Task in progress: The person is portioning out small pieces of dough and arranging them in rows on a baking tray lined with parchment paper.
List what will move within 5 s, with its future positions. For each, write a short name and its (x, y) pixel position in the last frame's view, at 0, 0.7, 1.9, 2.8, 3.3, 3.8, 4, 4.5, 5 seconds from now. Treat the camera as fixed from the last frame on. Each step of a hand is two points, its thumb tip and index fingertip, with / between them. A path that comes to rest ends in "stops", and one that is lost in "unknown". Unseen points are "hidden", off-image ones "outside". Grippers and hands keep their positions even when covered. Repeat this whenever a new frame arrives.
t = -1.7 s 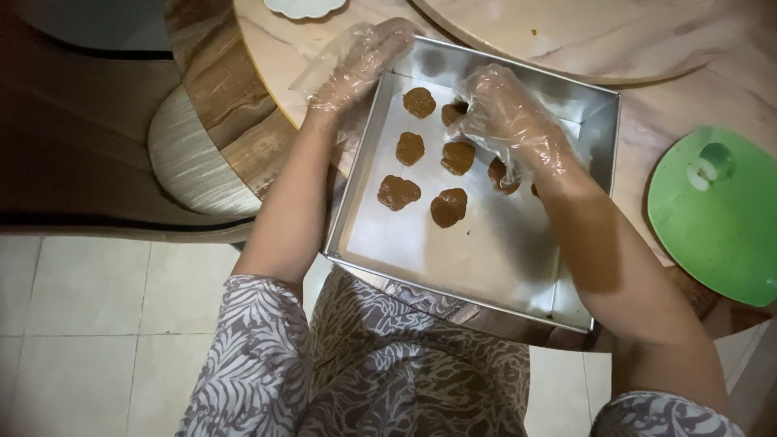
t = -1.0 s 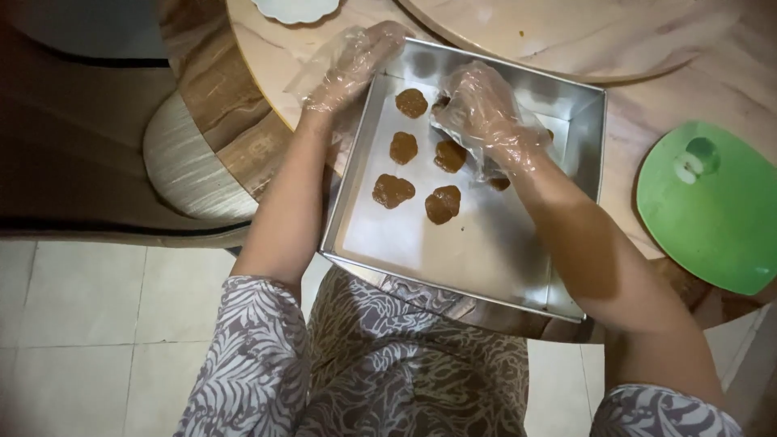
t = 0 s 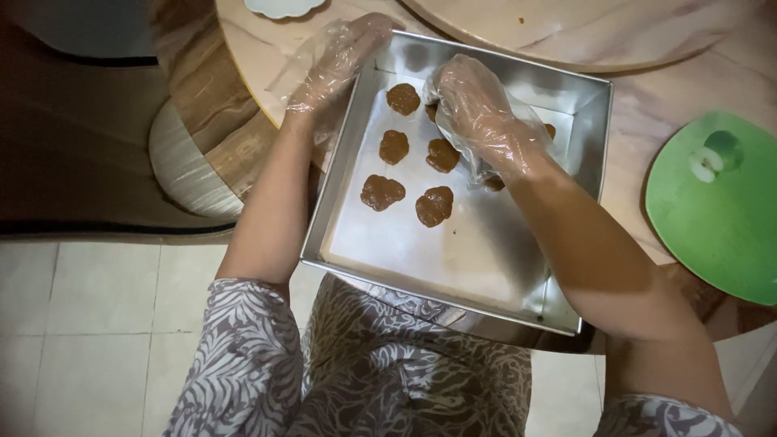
left hand: (383, 31)/(393, 27) (387, 38)/(405, 41) (383, 39)/(380, 28) (385, 38)/(373, 23) (383, 35)/(372, 19) (385, 36)/(401, 36) (385, 34)/(385, 21) (384, 38)/(381, 23) (384, 32)/(388, 17)
right hand: (461, 72)/(451, 69) (469, 74)/(436, 60) (510, 129)/(500, 138) (509, 140)/(498, 141) (507, 128)/(496, 124) (511, 131)/(493, 126) (520, 128)/(516, 139) (510, 117)/(499, 115) (523, 122)/(519, 125)

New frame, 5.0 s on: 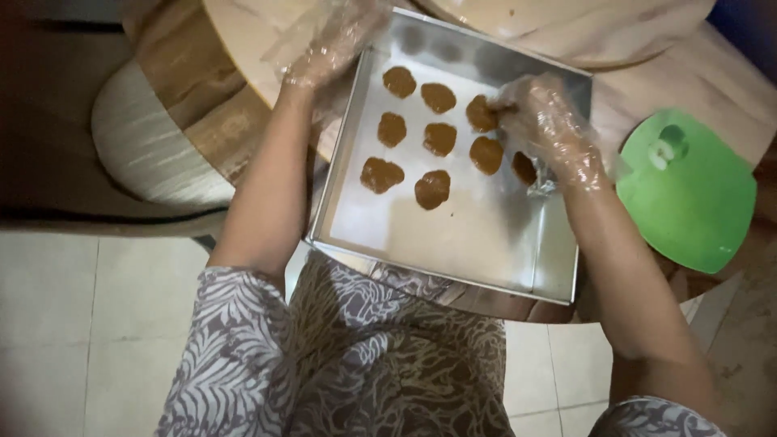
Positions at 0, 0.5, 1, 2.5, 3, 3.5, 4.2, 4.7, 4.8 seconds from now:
left hand: (386, 9)/outside (383, 19)/(368, 4) (373, 12)/(371, 0) (392, 9)/(403, 18) (389, 8)/outside (382, 8)/(350, 2) (384, 15)/(374, 3) (382, 22)/(356, 8) (386, 16)/(357, 1)
right hand: (507, 112)/(504, 114) (504, 119)/(501, 114) (506, 102)/(518, 134) (505, 144)/(483, 140) (491, 134)/(487, 132) (522, 137)/(500, 101) (496, 139)/(486, 141) (497, 115)/(499, 121) (501, 123)/(491, 122)

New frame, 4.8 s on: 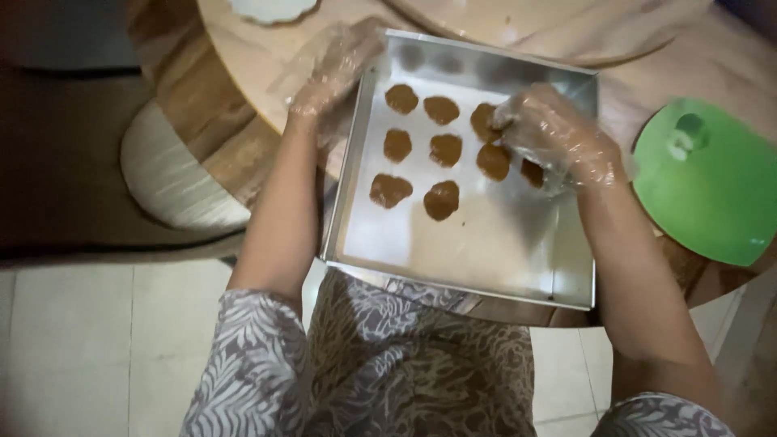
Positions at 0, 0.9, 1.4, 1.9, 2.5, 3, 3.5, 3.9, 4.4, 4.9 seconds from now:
square metal baking tray lined with parchment: (466, 170) (461, 166) (462, 167) (460, 170) (456, 171) (455, 173) (452, 171) (454, 169) (455, 174) (453, 181)
left hand: (380, 39)/(353, 24) (371, 39)/(354, 26) (370, 37)/(366, 22) (374, 37)/(354, 30) (375, 36)/(359, 30) (371, 42)/(355, 35) (371, 39)/(369, 33) (376, 34)/(380, 31) (382, 36)/(378, 34) (378, 49)/(371, 35)
right hand: (503, 128)/(494, 128) (481, 130)/(512, 145) (473, 131)/(477, 106) (498, 94)/(495, 102) (499, 112)/(486, 98) (491, 114)/(482, 110) (490, 129)/(487, 118) (494, 130)/(493, 138) (501, 132)/(508, 147) (506, 129)/(508, 149)

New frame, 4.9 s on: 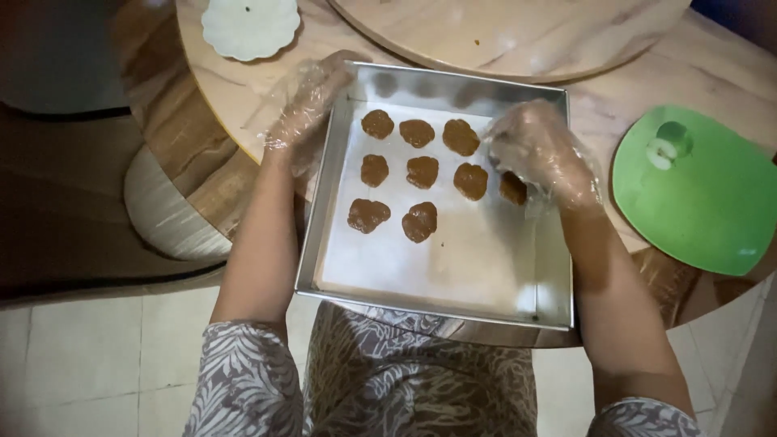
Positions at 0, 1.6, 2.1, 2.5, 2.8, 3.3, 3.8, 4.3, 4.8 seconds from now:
left hand: (354, 68)/(350, 53) (333, 62)/(364, 55) (346, 56)/(348, 51) (304, 59)/(341, 47) (352, 58)/(345, 46) (347, 59)/(363, 53) (343, 57)/(358, 51) (347, 61)/(332, 50) (348, 56)/(352, 49)
right hand: (488, 138)/(493, 158) (479, 134)/(474, 130) (470, 118)/(458, 107) (481, 120)/(463, 105) (480, 117)/(472, 106) (466, 128)/(453, 122) (491, 114)/(485, 116) (500, 125)/(498, 127) (474, 129)/(487, 140)

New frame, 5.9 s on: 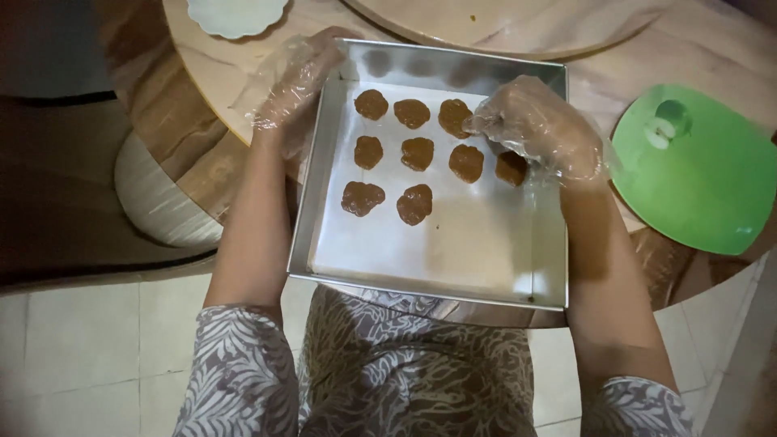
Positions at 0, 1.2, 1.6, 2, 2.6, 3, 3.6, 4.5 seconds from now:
square metal baking tray lined with parchment: (435, 172) (434, 178) (436, 178) (437, 177) (438, 177) (438, 180) (435, 185) (434, 190)
left hand: (345, 50)/(361, 47) (347, 51)/(360, 45) (344, 51)/(361, 44) (313, 46)/(340, 34) (350, 44)/(363, 43) (343, 53)/(353, 43) (349, 50)/(367, 53) (348, 58)/(360, 56)
right hand: (480, 126)/(515, 125) (472, 127)/(471, 130) (488, 112)/(481, 123) (495, 119)/(480, 106) (502, 117)/(489, 124) (490, 122)/(483, 119) (490, 154)/(478, 142) (484, 167)/(483, 130)

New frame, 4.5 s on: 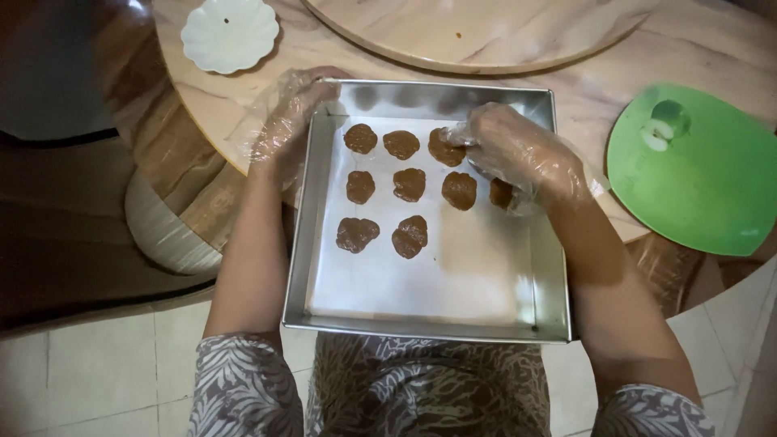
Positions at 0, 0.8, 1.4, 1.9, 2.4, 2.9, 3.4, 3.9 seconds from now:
left hand: (336, 85)/(348, 80) (337, 93)/(350, 88) (335, 88)/(350, 82) (336, 89)/(353, 85) (337, 84)/(352, 79) (334, 85)/(348, 78) (336, 84)/(353, 82) (330, 85)/(316, 74)
right hand: (476, 182)/(473, 146) (481, 158)/(486, 152) (468, 152)/(452, 142) (477, 176)/(450, 138) (463, 128)/(463, 134) (502, 165)/(483, 140) (477, 144)/(473, 133) (458, 154)/(454, 145)

